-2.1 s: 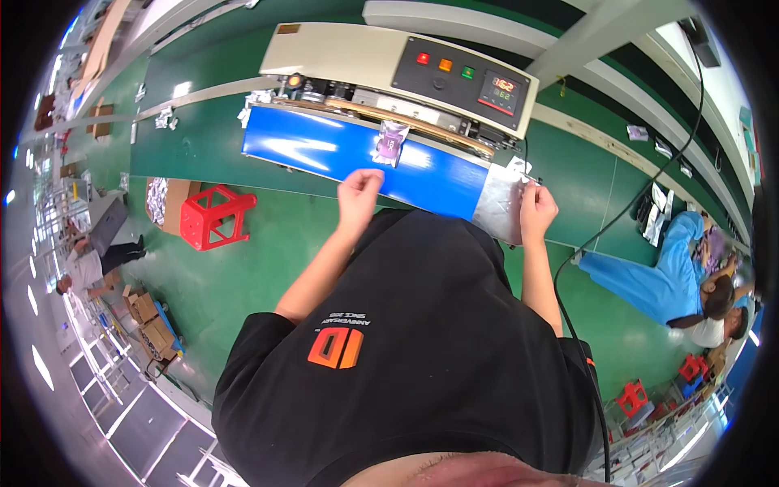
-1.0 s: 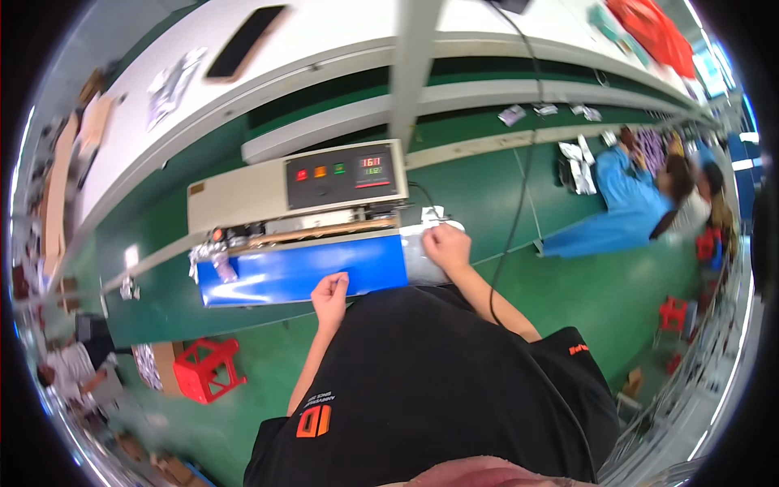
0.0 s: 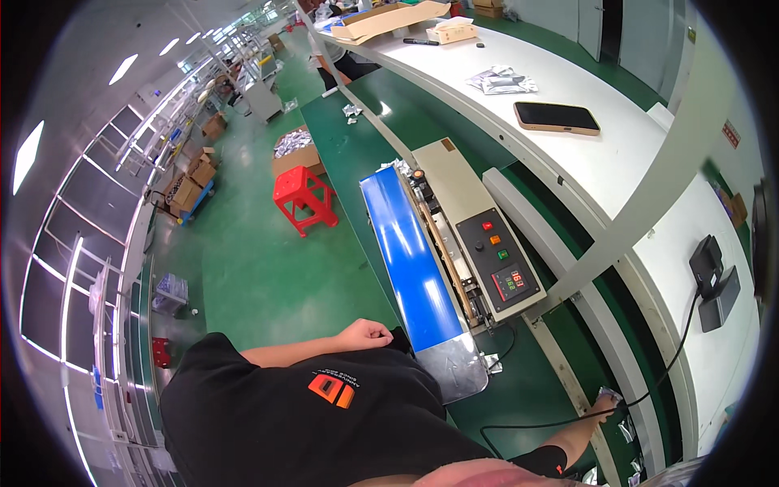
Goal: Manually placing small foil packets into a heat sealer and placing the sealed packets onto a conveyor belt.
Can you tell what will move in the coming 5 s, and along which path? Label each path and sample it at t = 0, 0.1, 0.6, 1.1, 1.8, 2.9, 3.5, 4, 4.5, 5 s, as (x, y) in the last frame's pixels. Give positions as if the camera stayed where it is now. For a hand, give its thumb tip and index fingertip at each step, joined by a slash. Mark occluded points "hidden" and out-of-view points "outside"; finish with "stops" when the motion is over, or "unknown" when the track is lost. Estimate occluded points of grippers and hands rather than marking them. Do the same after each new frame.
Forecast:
purple and silver foil packet: (609, 396) (605, 392) (513, 372) (435, 323) (451, 316) (436, 231) (436, 231) (436, 231) (436, 231) hidden
purple and silver foil packet: (627, 430) (627, 430) (627, 430) (627, 430) (627, 430) (627, 430) (627, 430) (613, 391) (466, 340) (442, 315)
left hand: (388, 339)/(389, 339) (391, 341)/(392, 341) (447, 347)/(454, 343) (454, 344)/(457, 347) (464, 328)/(465, 330) (418, 266)/(420, 269) (398, 314)/(399, 315) (374, 336)/(372, 338) (462, 353)/(462, 356) (462, 335)/(461, 339)
right hand: (610, 394)/(615, 399) (608, 389)/(611, 391) (526, 381)/(535, 376) (466, 359)/(464, 357) (472, 346)/(469, 347) (481, 349)/(471, 354) (583, 393)/(597, 391) (608, 389)/(609, 392) (466, 361)/(483, 358) (468, 350)/(464, 351)

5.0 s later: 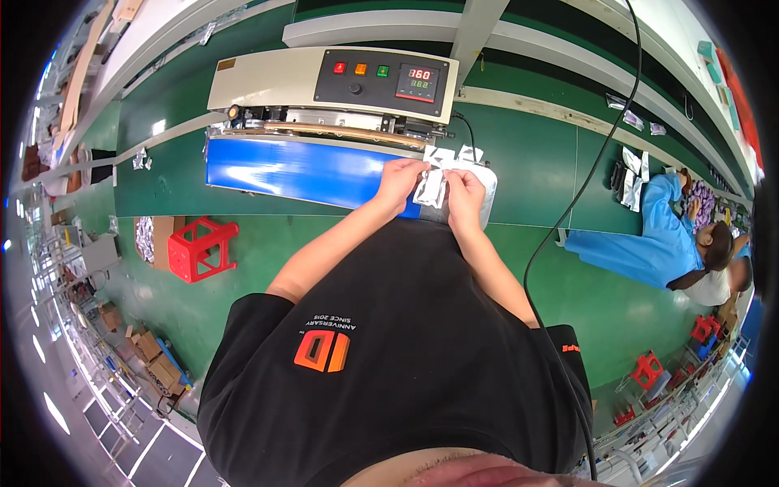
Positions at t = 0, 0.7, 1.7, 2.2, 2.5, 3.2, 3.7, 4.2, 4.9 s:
purple and silver foil packet: (432, 179) (359, 158) (292, 107) (292, 107) (292, 107) hidden hidden hidden hidden
purple and silver foil packet: (617, 103) (617, 103) (617, 103) (594, 99) (579, 95) (467, 216) (434, 196) (406, 178) (192, 188)
left hand: (429, 166)/(432, 170) (379, 152)/(383, 155) (392, 201)/(393, 197) (402, 235)/(401, 230) (429, 209)/(429, 202) (447, 181)/(451, 189) (425, 160)/(428, 163) (408, 152)/(409, 156) (297, 198)/(300, 194)
right hand: (447, 171)/(446, 175) (409, 157)/(407, 165) (567, 100)/(575, 98) (571, 90)/(577, 94) (557, 97)/(563, 95) (464, 184)/(462, 185) (447, 166)/(446, 171) (430, 158)/(428, 163) (459, 183)/(465, 191)

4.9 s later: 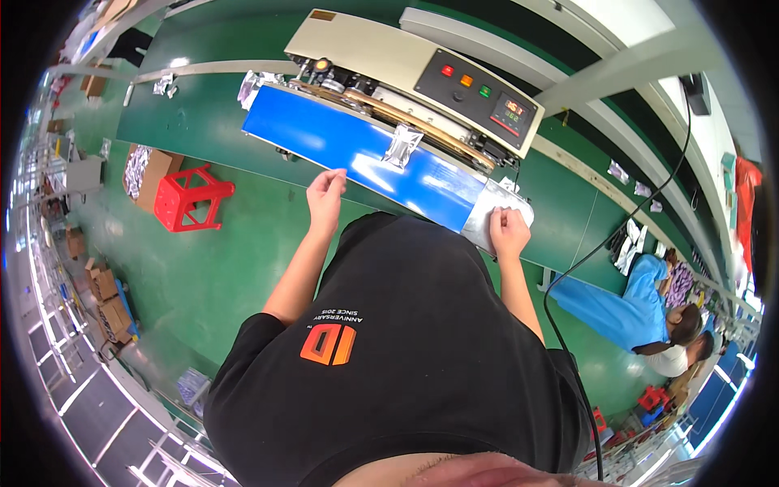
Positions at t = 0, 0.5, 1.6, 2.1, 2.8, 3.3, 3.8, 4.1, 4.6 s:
purple and silver foil packet: (617, 172) (617, 172) (617, 172) (617, 172) (592, 155) (588, 151) (558, 194) (510, 206) (493, 202)
left hand: (345, 176)/(347, 173) (323, 275)/(320, 281) (342, 199)/(339, 202) (353, 207)/(350, 210) (379, 322)/(377, 321) (363, 300)/(362, 300) (411, 221)/(407, 212) (496, 203)/(491, 207) (479, 197)/(471, 201)
right hand: (501, 210)/(503, 220) (501, 207)/(505, 219) (495, 210)/(498, 215) (493, 214)/(496, 221) (585, 157)/(596, 155) (577, 148)/(579, 145) (541, 194)/(551, 186) (500, 207)/(505, 198) (496, 203)/(491, 208)

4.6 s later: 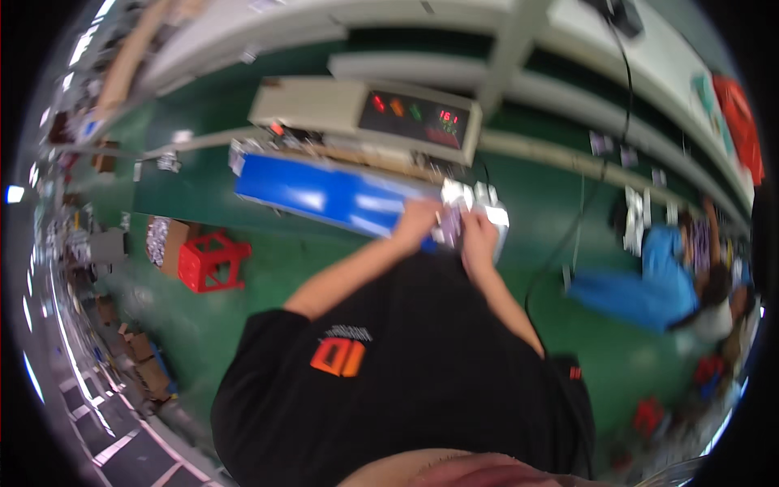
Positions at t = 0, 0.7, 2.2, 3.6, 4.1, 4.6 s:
purple and silver foil packet: (453, 213) (449, 212) (327, 179) hidden hidden hidden
purple and silver foil packet: (601, 144) (601, 144) (583, 140) (520, 147) (467, 211) (456, 219)
left hand: (446, 213)/(442, 218) (443, 202)/(444, 204) (378, 270)/(377, 265) (439, 229)/(438, 214) (458, 205)/(461, 208) (453, 207)/(455, 206)
right hand: (465, 214)/(461, 221) (462, 207)/(460, 210) (561, 127)/(568, 129) (515, 173)/(516, 168) (471, 233)/(476, 241) (463, 228)/(467, 234)

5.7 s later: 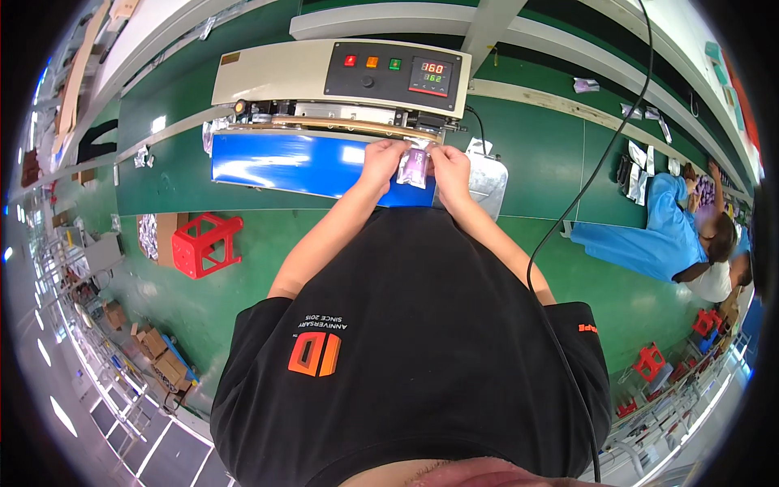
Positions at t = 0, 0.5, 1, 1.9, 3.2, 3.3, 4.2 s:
purple and silver foil packet: (414, 164) (353, 152) (353, 152) (353, 152) hidden hidden hidden
purple and silver foil packet: (585, 85) (585, 85) (577, 83) (456, 178) (404, 162) (391, 160) (291, 146)
purple and silver foil packet: (631, 111) (631, 111) (631, 111) (631, 111) (631, 111) (631, 111) (598, 97)
left hand: (408, 143)/(411, 148) (354, 186)/(351, 179) (368, 246)/(365, 242) (447, 170)/(449, 174) (396, 143)/(398, 150) (383, 143)/(386, 148) (373, 227)/(371, 224)
right hand: (433, 148)/(429, 154) (502, 151)/(495, 153) (556, 72)/(563, 72) (463, 174)/(464, 174) (422, 149)/(418, 155) (425, 155)/(422, 162) (575, 95)/(591, 95)

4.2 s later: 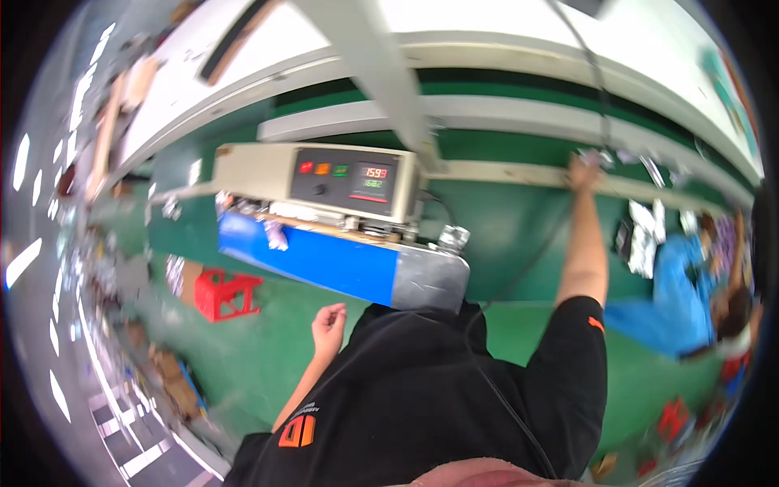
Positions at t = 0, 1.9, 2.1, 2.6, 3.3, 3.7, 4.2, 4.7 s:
purple and silver foil packet: (593, 158) (304, 297) (288, 292) (207, 261) (207, 261) (207, 261) (207, 261) hidden
purple and silver foil packet: (627, 156) (627, 156) (627, 156) (627, 156) (627, 156) (587, 145) (494, 223) (332, 313)
left hand: (344, 310)/(344, 307) (396, 247)/(400, 250) (384, 242)/(387, 245) (309, 257)/(312, 253) (339, 308)/(341, 308) (354, 337)/(356, 334) (386, 281)/(388, 265) (397, 269)/(404, 263)
right hand: (572, 158)/(590, 155) (418, 251)/(418, 257) (404, 245)/(404, 250) (423, 254)/(421, 262) (572, 146)/(575, 140) (572, 139)/(577, 142) (511, 219)/(512, 214) (416, 295)/(415, 289)

